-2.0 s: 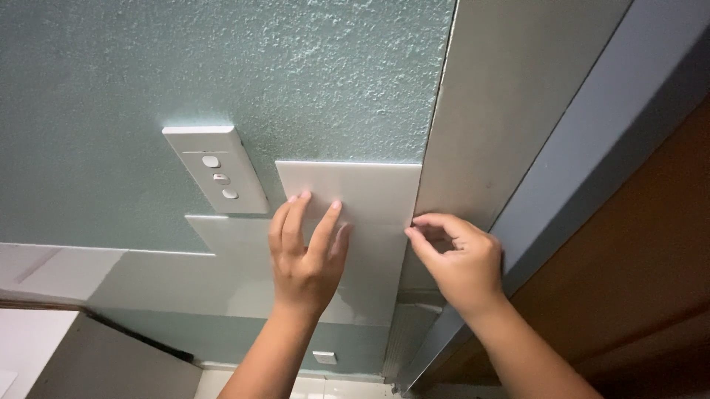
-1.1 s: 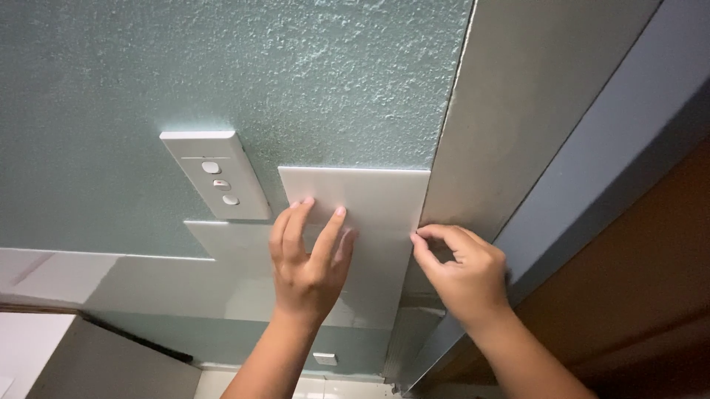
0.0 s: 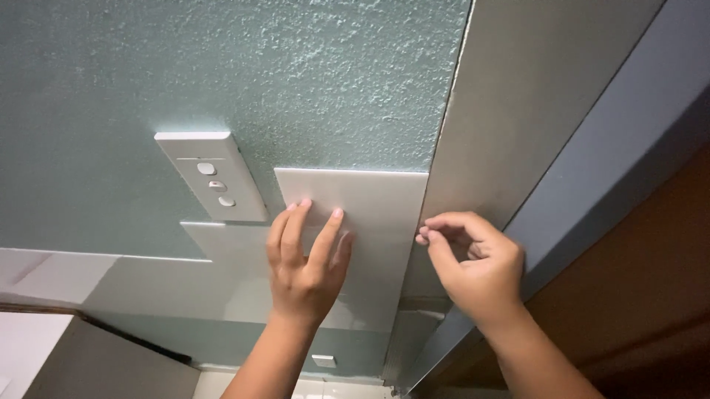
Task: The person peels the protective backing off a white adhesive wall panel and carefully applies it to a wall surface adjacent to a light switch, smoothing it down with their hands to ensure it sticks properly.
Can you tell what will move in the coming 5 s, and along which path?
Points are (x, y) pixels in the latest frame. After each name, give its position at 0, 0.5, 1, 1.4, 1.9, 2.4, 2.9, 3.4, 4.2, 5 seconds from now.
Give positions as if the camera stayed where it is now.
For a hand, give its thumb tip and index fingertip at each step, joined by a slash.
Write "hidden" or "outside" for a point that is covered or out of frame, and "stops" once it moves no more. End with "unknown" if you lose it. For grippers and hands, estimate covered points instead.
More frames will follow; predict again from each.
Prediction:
white adhesive wall panel: (353, 201) (356, 198) (352, 203) (345, 205) (339, 201) (345, 205) (339, 203) (350, 206) (355, 207) (349, 205)
left hand: (344, 230)/(340, 211) (324, 244)/(332, 225) (304, 261)/(292, 206) (284, 262)/(273, 186) (276, 255)/(287, 193) (278, 256)/(291, 192) (280, 255)/(294, 191) (276, 257)/(295, 195) (271, 270)/(294, 208) (272, 254)/(294, 201)
right hand: (430, 235)/(424, 226) (396, 248)/(386, 221) (378, 224)/(369, 204) (343, 233)/(338, 208) (334, 221)/(324, 197) (396, 219)/(385, 205) (399, 197)/(386, 188) (413, 213)/(428, 210) (407, 224)/(419, 226) (408, 216)/(423, 213)

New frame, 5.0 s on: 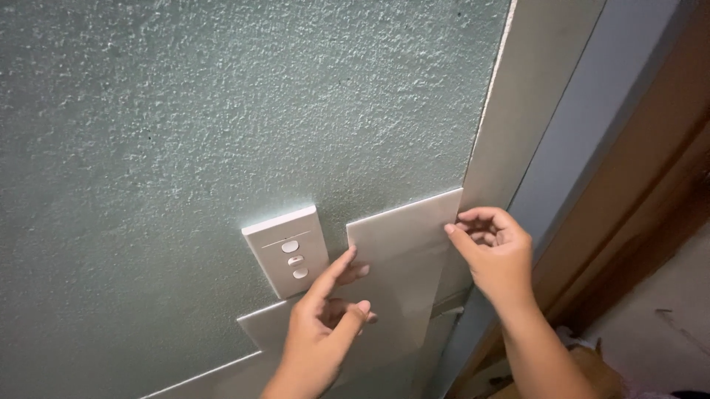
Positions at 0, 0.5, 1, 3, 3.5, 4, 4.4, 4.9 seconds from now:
white adhesive wall panel: (404, 235) (404, 237) (402, 236) (351, 365) (393, 341) (405, 340) (403, 341) (398, 330)
white backing paper with red letters: hidden hidden hidden (351, 365) (393, 341) (405, 340) (403, 341) (398, 330)
right hand: (450, 227)/(460, 220) (454, 230)/(464, 219) (441, 226)/(462, 211) (439, 372)/(424, 341) (474, 366)/(461, 350) (485, 349)/(472, 352) (477, 347)/(467, 349) (465, 343)/(461, 343)

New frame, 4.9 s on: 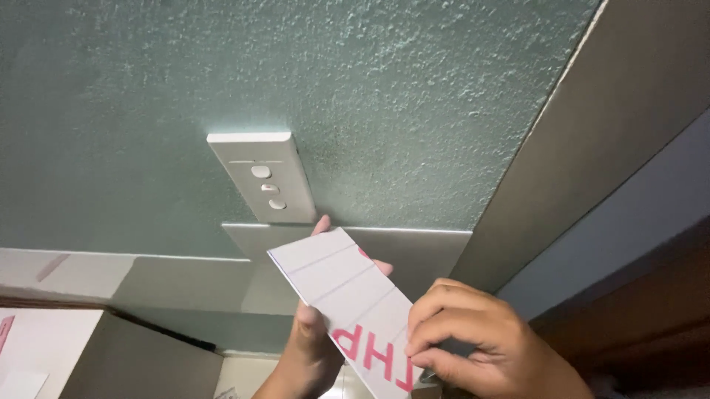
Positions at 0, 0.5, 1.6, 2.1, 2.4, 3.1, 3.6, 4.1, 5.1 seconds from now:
white adhesive wall panel: (347, 307) (335, 301) (351, 309) (351, 326) (354, 331) (357, 321) (355, 307) (360, 302) (377, 309)
white backing paper with red letters: (347, 307) (335, 301) (351, 309) (351, 326) (354, 331) (357, 321) (355, 307) (363, 304) (390, 324)
left hand: (301, 318)/(325, 224) (281, 305)/(324, 227) (305, 307)/(335, 230) (318, 356)/(314, 235) (323, 362)/(318, 236) (329, 341)/(317, 233) (334, 309)/(318, 234) (333, 285)/(348, 248) (351, 296)/(372, 255)
right hand: (413, 359)/(412, 355) (402, 376)/(401, 359) (420, 378)/(419, 361) (439, 393)/(426, 379) (445, 389)/(434, 375) (437, 374)/(439, 365) (430, 361)/(435, 360) (426, 362)/(426, 361) (432, 335)/(436, 337)

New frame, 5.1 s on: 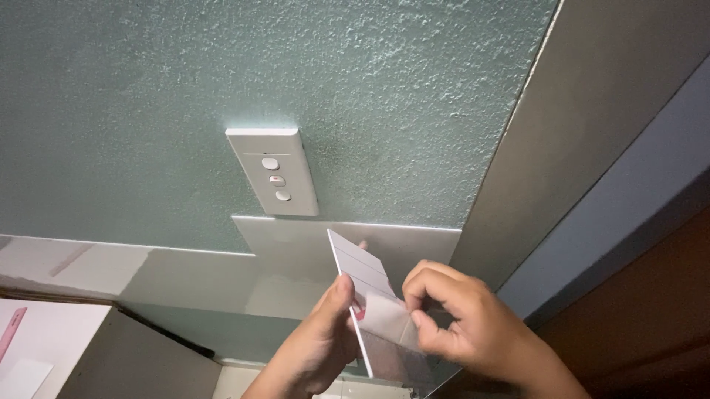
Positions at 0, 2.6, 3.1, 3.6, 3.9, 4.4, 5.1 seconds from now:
white adhesive wall panel: (368, 295) (332, 327) (246, 357) (134, 396) (83, 366) outside (59, 272)
white backing paper with red letters: (379, 306) (396, 244) (268, 280) (108, 324) (70, 317) (4, 306) outside
left hand: (343, 277)/(367, 248) (266, 332)/(379, 314) unknown
right hand: (416, 315)/(420, 316) (402, 296)/(400, 283) outside/(331, 374) (229, 361)/(227, 351) (174, 340)/(168, 331) (51, 316)/(48, 311) (104, 277)/(115, 281)

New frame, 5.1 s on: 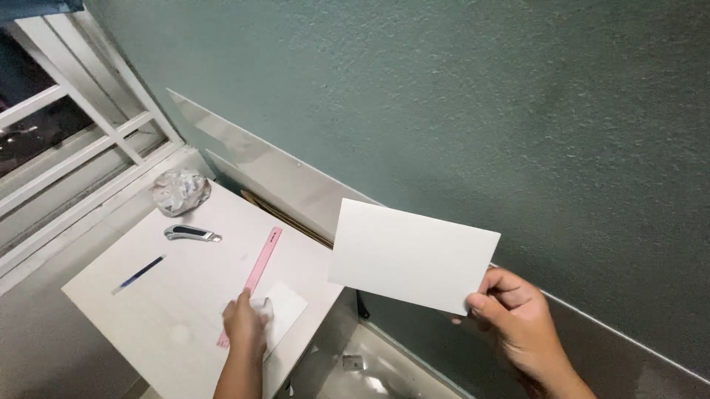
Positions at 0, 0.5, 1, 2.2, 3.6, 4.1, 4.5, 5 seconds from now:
white adhesive wall panel: (410, 256) (462, 286) outside outside outside outside outside outside
left hand: (246, 291)/(235, 299) (374, 299)/(383, 268) outside outside outside outside outside outside
right hand: (471, 293)/(476, 300) (535, 320)/(534, 321) outside outside outside outside outside outside

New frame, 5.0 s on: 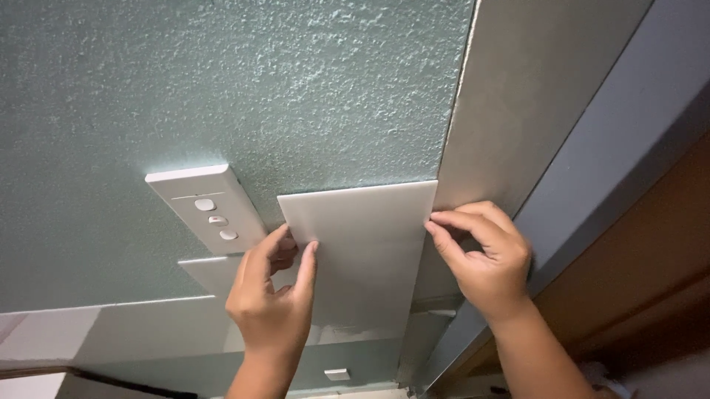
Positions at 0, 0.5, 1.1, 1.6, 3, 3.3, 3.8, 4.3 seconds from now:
left hand: (307, 243)/(286, 231) (307, 244)/(285, 231) (307, 243)/(286, 231) (307, 244)/(286, 231) (330, 241)/(287, 229) (353, 244)/(287, 230) (365, 246)/(284, 228) (330, 248)/(283, 227)
right hand: (430, 222)/(435, 218) (429, 221)/(435, 218) (430, 222)/(435, 220) (429, 223)/(434, 222) (417, 226)/(433, 221) (398, 240)/(434, 220) (382, 243)/(435, 217) (417, 236)/(435, 221)

